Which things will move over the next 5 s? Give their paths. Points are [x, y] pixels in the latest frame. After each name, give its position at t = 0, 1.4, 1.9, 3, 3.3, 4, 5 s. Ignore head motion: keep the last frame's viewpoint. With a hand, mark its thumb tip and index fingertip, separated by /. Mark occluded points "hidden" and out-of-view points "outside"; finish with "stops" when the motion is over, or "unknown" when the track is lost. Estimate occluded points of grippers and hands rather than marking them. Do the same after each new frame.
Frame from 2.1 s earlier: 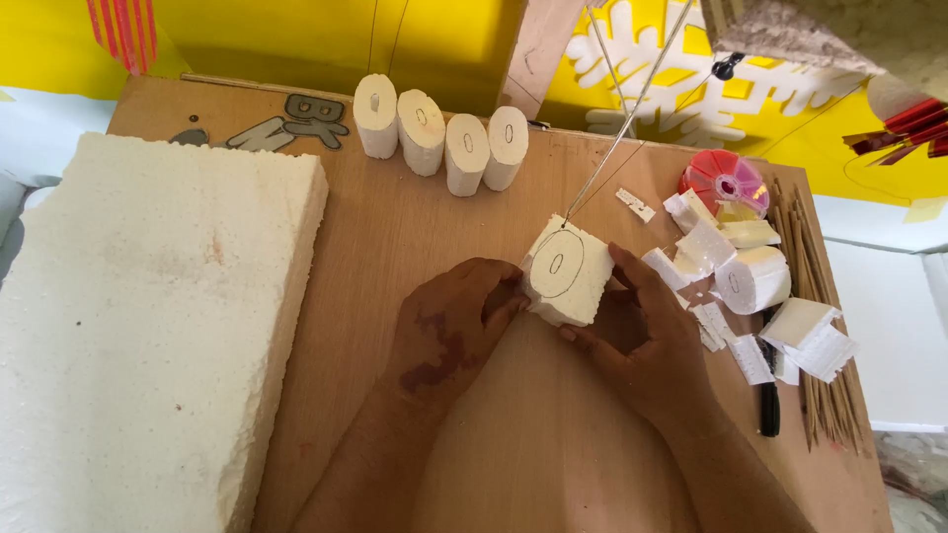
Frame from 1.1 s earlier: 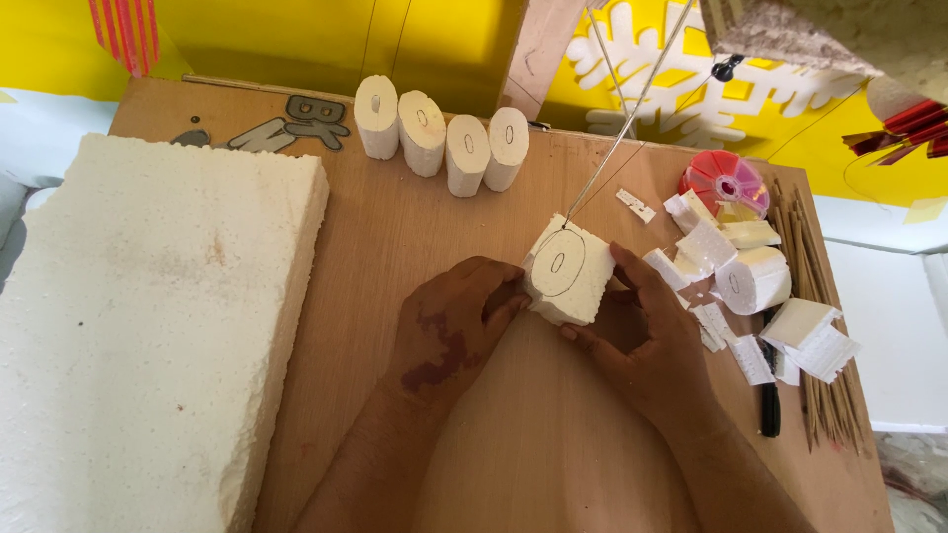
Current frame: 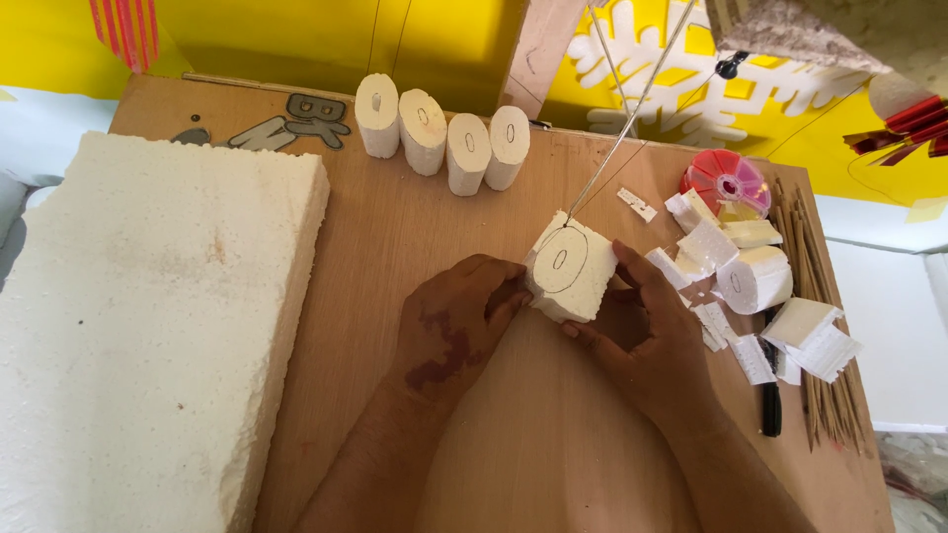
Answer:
white foam block with a drawn oval: [572, 266] [573, 263] [573, 262] [666, 366] [661, 361] [655, 350] [623, 309]
left hand: [520, 293]/[517, 274] [524, 288]/[517, 279] [528, 289]/[525, 286] [607, 383]/[607, 331] [594, 368]/[587, 335] [603, 380]/[606, 299] [581, 357]/[559, 320]
right hand: [573, 327]/[619, 248] [570, 323]/[622, 245] [571, 320]/[625, 243] [734, 391]/[644, 305] [738, 381]/[646, 286] [715, 390]/[675, 270] [631, 365]/[682, 257]

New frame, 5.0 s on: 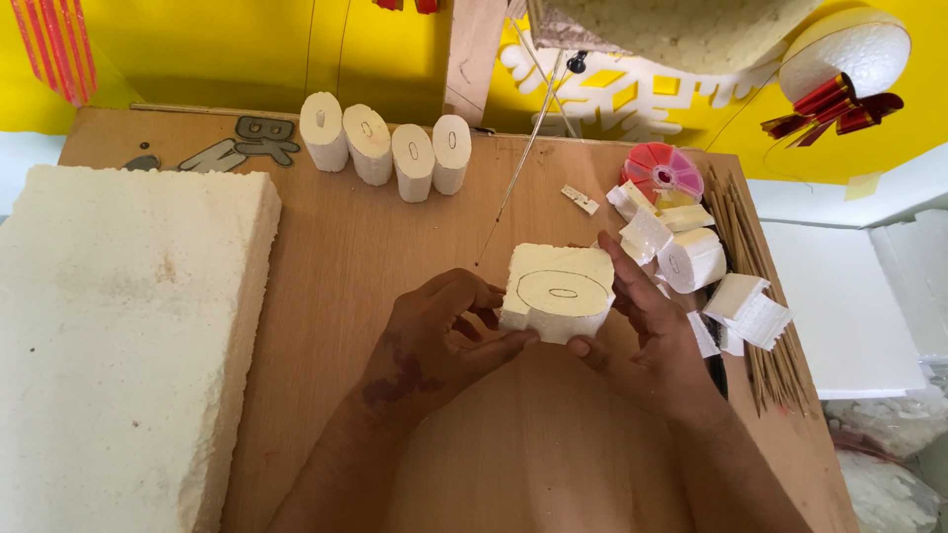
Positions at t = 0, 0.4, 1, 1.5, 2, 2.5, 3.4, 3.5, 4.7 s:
white foam block with a drawn oval: [558, 293] [569, 320] [468, 314] [545, 335] [532, 344] [549, 264] [513, 216] [513, 215] [504, 212]
thin white foam offcut: hidden hidden hidden [678, 294] [647, 287] stops
left hand: [522, 341]/[500, 309] [543, 397]/[522, 277] [411, 324]/[484, 261] [511, 390]/[516, 299] [519, 433]/[495, 327] [432, 198]/[444, 203] [457, 231]/[466, 190] [464, 234]/[474, 187] [461, 242]/[473, 171]
right hand: [572, 346]/[608, 241] [594, 364]/[595, 244] [545, 327]/[528, 315] [662, 271]/[664, 254] [524, 410]/[537, 286] [549, 317]/[579, 223] [518, 268]/[552, 193] [518, 267]/[549, 197] [520, 261]/[532, 199]

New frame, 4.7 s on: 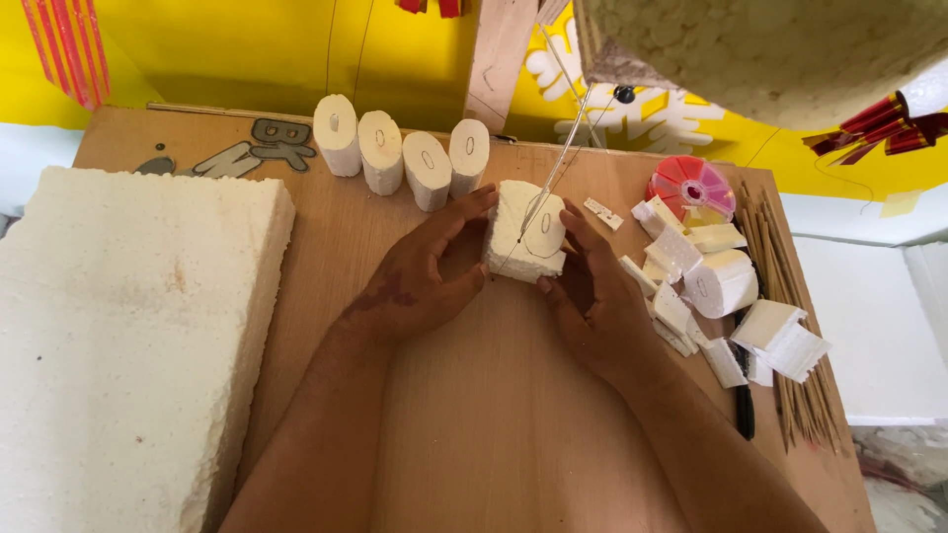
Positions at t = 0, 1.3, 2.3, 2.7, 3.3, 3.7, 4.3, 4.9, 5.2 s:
white foam block with a drawn oval: [526, 231] [506, 229] [493, 232] stops
left hand: [480, 261]/[495, 187] [481, 271]/[470, 189] [474, 277]/[457, 186] [474, 275]/[448, 187] [476, 270]/[444, 189] [482, 282]/[446, 188] [484, 282]/[444, 189] [480, 275]/[446, 195] [474, 284]/[449, 197]
right hand: [541, 283]/[557, 218] [551, 271]/[549, 232] [541, 280]/[530, 238] [542, 280]/[532, 242] [533, 277]/[533, 243] stops

